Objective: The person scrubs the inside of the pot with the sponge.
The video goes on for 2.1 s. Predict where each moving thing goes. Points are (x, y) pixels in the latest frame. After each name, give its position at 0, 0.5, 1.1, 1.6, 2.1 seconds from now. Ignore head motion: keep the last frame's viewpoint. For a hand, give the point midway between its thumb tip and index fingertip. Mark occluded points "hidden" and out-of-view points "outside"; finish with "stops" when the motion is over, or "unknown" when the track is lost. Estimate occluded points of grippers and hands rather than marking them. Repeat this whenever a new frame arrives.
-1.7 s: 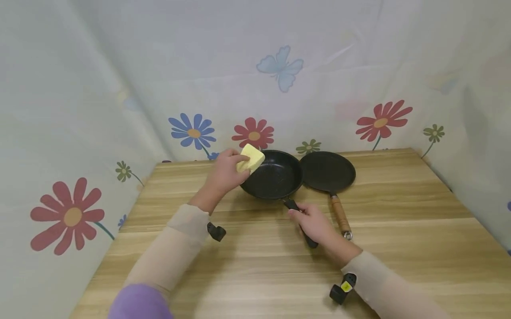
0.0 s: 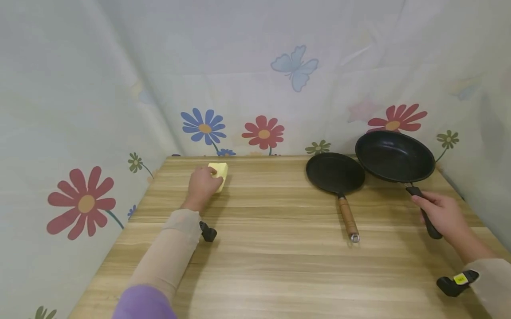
deep black frying pan with black handle: (394, 158) (403, 164) (406, 168) (406, 169) hidden
right hand: (402, 195) (411, 200) (417, 201) unknown

